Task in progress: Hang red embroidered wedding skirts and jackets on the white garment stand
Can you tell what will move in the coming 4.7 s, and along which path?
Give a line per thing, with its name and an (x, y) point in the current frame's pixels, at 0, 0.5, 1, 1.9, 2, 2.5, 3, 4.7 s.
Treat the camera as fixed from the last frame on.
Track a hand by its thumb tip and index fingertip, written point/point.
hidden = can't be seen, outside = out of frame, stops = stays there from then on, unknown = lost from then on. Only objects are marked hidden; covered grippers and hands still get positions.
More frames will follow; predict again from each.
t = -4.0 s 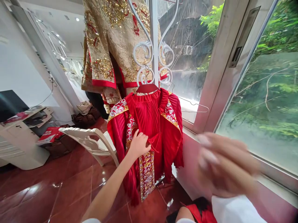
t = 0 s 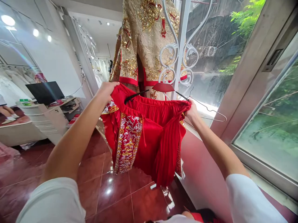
red embroidered pleated skirt: (145, 133) (150, 145) (164, 141) (169, 131) (170, 130) (160, 137) (169, 133) (154, 143)
right hand: (187, 97)/(187, 102) (189, 96)/(189, 102) (196, 111)/(193, 107) unknown

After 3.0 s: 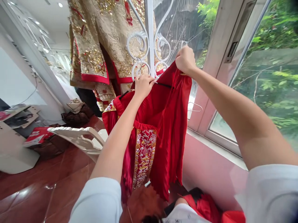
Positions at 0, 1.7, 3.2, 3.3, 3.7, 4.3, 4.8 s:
red embroidered pleated skirt: (151, 133) (136, 148) (146, 140) (146, 142) (147, 138) (145, 137) (143, 138)
left hand: (154, 81)/(156, 84) (126, 85)/(121, 90) (122, 93)/(116, 99) (122, 92)/(116, 99) (122, 91)/(114, 99) (136, 86)/(132, 80) (161, 85)/(156, 90)
right hand: (174, 58)/(174, 61) (140, 83)/(144, 84) (174, 88)/(172, 94) unknown

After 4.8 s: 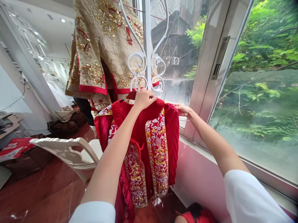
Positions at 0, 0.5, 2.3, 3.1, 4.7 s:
left hand: (158, 96)/(153, 100) (157, 97)/(156, 96) (120, 100)/(119, 107) (112, 113)/(112, 108) (115, 128)/(111, 122)
right hand: (172, 109)/(167, 107) (175, 95)/(173, 97) (159, 97)/(161, 106) (171, 102)/(170, 104) (163, 118)/(166, 108)

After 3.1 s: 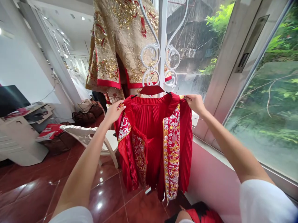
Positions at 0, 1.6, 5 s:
red embroidered pleated skirt: (154, 142) (151, 142) (134, 141)
dark red and black hanger: (152, 90) (152, 90) (144, 89)
left hand: (125, 107)/(125, 101) (128, 120)/(124, 114) (94, 90)/(95, 92)
right hand: (185, 97)/(182, 100) (175, 114)/(179, 104) (141, 88)/(149, 92)

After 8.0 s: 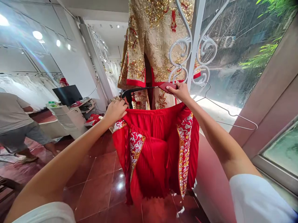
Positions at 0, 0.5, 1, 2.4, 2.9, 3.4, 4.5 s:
red embroidered pleated skirt: (156, 149) (161, 145) (158, 135) (168, 139) (171, 138) (175, 141) (174, 137)
dark red and black hanger: (168, 87) (169, 87) (170, 88) (175, 89) stops
left hand: (127, 112)/(125, 112) (135, 100)/(131, 104) (137, 75)/(134, 74) (153, 93)/(152, 97) (143, 91)/(145, 99) (162, 97)/(159, 89) (159, 92)/(153, 101)
right hand: (166, 87)/(176, 90) (167, 87)/(177, 91) (168, 88)/(177, 91) (193, 98)/(197, 103) (214, 80)/(205, 87) (200, 98)/(198, 91) (216, 95)/(209, 105)

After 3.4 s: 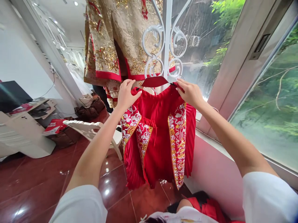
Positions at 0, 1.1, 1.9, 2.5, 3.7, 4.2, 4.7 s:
red embroidered pleated skirt: (157, 135) (156, 131) (151, 136) (148, 136) (153, 134) (150, 132) (150, 132)
left hand: (139, 91)/(136, 82) (137, 86)/(131, 96) (145, 119)/(144, 109) (140, 128)/(143, 123) (144, 146)/(147, 144) (145, 151)/(148, 150) (146, 152)/(149, 152)
right hand: (177, 90)/(174, 84) (189, 87)/(184, 97) (182, 103)/(183, 113) (165, 123)/(165, 112) (171, 138)/(170, 134) (161, 136)/(161, 137) (158, 133)/(158, 134)

